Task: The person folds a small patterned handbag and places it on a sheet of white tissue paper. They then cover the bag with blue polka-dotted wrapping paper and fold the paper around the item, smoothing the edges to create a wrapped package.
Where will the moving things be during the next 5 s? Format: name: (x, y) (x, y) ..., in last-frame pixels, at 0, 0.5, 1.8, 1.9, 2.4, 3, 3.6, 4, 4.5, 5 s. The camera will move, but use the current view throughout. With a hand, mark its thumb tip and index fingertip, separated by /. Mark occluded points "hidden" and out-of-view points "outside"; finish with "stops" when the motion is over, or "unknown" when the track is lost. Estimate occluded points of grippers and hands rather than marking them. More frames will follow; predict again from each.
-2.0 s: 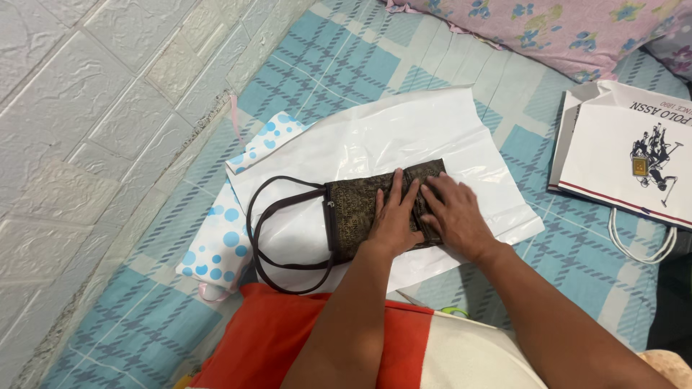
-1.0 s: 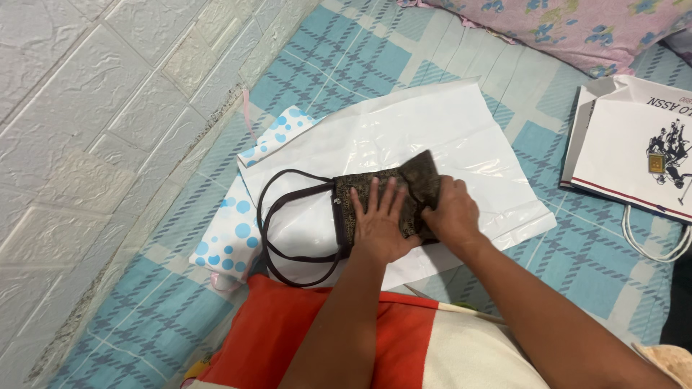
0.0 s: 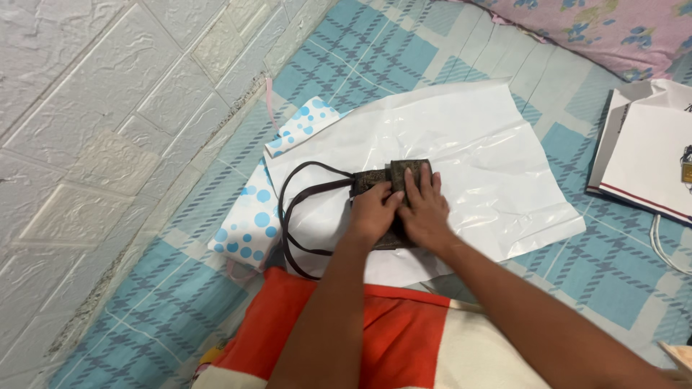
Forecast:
small brown patterned handbag: (389, 202) (391, 203) (394, 203) (392, 203) (387, 200) (372, 207) (366, 205) (380, 172) (355, 266) (364, 261)
left hand: (399, 193)/(389, 183) (396, 199)/(394, 191) (400, 207)/(394, 184) (399, 208)/(400, 190) (390, 216)/(388, 207) (357, 208)/(358, 203) (342, 204)/(343, 197) (359, 194)/(353, 180) (357, 258)/(353, 227) (365, 261)/(370, 224)
right hand: (397, 201)/(408, 170) (395, 225)/(402, 185) (399, 210)/(405, 173) (399, 209)/(410, 168) (403, 216)/(427, 175) (371, 203)/(377, 170) (355, 217)/(368, 182) (373, 195)/(399, 162) (416, 266)/(396, 230) (399, 263)/(405, 263)

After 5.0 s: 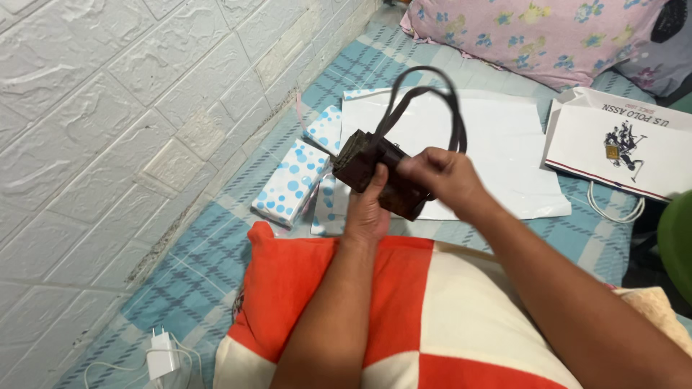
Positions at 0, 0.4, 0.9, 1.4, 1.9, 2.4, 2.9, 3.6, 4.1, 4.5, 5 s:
small brown patterned handbag: (381, 175) (379, 174) (385, 172) (386, 179) (389, 185) (397, 182) (413, 180) (407, 161) (474, 159) (441, 157) (382, 148)
left hand: (382, 170)/(383, 158) (368, 174)/(382, 166) (364, 180)/(388, 168) (376, 166)/(391, 165) (371, 164)/(386, 165) (385, 164)/(394, 160) (411, 170)/(413, 157) (409, 155)/(395, 138) (434, 167)/(433, 131) (424, 150)/(442, 144) (399, 158)/(386, 138)
right hand: (404, 168)/(408, 173) (395, 189)/(390, 186) (385, 204)/(382, 181) (397, 187)/(399, 190) (410, 170)/(423, 173) (435, 164)/(441, 153) (428, 157)/(441, 150) (408, 183)/(409, 160) (503, 153)/(486, 141) (437, 185)/(438, 149) (446, 223)/(441, 222)

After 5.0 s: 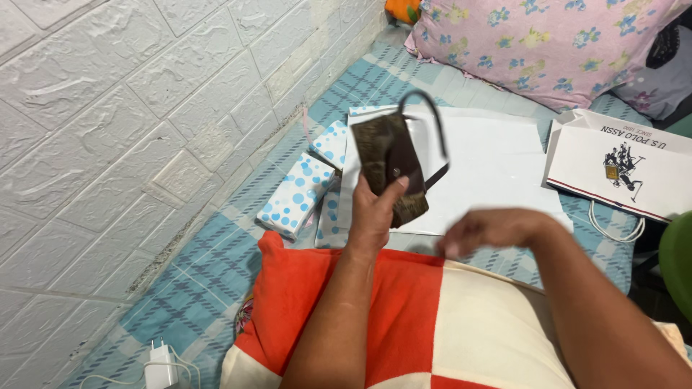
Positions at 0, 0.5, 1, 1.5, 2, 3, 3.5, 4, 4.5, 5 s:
small brown patterned handbag: (389, 168) (449, 175) (447, 173) (425, 157) (418, 159) (414, 161) (392, 160) (405, 174) (430, 177) (428, 183)
left hand: (406, 178)/(393, 158) (451, 203)/(430, 159) (447, 199)/(439, 173) (442, 179)/(422, 166) (436, 184)/(422, 163) (441, 188)/(424, 173) (416, 182)/(408, 159) (393, 170)/(387, 160) (404, 193)/(394, 171) (410, 186)/(396, 170)
right hand: (452, 244)/(446, 243) (461, 162)/(462, 145) (468, 148)/(466, 143) (468, 140)/(486, 139) (445, 165)/(443, 159) (430, 178)/(425, 164) (445, 167)/(425, 174) (435, 181)/(460, 154) (458, 178)/(478, 130) (456, 181)/(460, 162)

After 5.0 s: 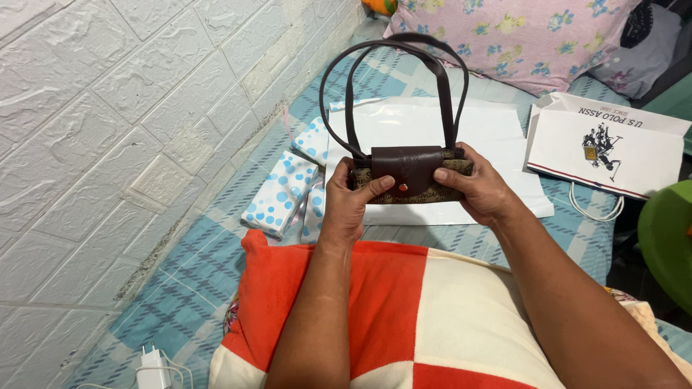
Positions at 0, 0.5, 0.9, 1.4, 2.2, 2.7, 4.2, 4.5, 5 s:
small brown patterned handbag: (409, 175) (409, 176) (408, 185) (413, 211) (408, 198) (417, 212) (402, 185) (407, 188) (408, 204)
left hand: (391, 179)/(377, 164) (390, 179)/(377, 165) (395, 190)/(383, 170) (398, 214)/(394, 188) (393, 200)/(377, 173) (404, 211)/(394, 181) (384, 191)/(365, 168) (383, 188)/(365, 155) (386, 193)/(349, 157)
right hand: (436, 173)/(440, 154) (468, 144)/(451, 144) (446, 161)/(447, 151) (499, 126)/(510, 106) (439, 160)/(442, 147) (479, 123)/(502, 81) (438, 187)/(438, 158) (442, 185)/(438, 157) (432, 195)/(431, 181)

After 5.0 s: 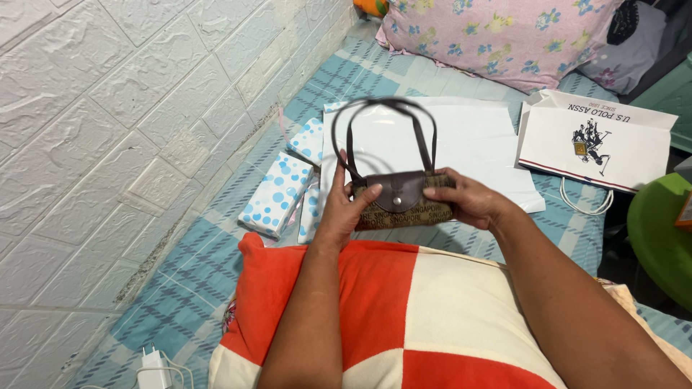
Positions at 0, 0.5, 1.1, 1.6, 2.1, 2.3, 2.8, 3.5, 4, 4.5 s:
small brown patterned handbag: (401, 201) (401, 216) (400, 216) (406, 187) (391, 186) (395, 190) (379, 179) (392, 188) (395, 187) (378, 181)
left hand: (379, 191)/(342, 157) (378, 201)/(347, 178) (378, 200)/(346, 177) (368, 186)/(331, 171) (391, 191)/(386, 173) (409, 206)/(399, 182) (386, 174)/(375, 162) (388, 175)/(386, 168) (376, 171)/(384, 166) (357, 177)/(379, 176)
right hand: (424, 192)/(424, 178) (419, 214)/(414, 196) (419, 213)/(419, 191) (430, 182)/(425, 158) (458, 147)/(443, 136) (494, 132)/(494, 107) (396, 178)/(417, 135) (419, 158)/(416, 154) (450, 128)/(445, 138) (428, 165)/(464, 164)

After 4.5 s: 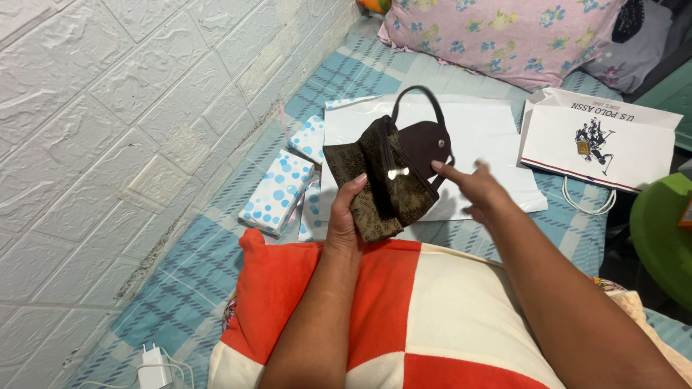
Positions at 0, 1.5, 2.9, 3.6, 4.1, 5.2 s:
small brown patterned handbag: (384, 179) (390, 187) (402, 159) (421, 175) (410, 166) (388, 166)
left hand: (363, 175)/(384, 174) (376, 190)/(380, 177) (386, 175)/(393, 161) (390, 182)/(360, 173) (421, 192)/(404, 189) (381, 179)/(371, 156)
right hand: (434, 164)/(470, 163) (448, 140)/(459, 122) (452, 141)/(446, 128) (465, 165)/(472, 154) (457, 143)/(452, 159) (448, 144)/(442, 157)

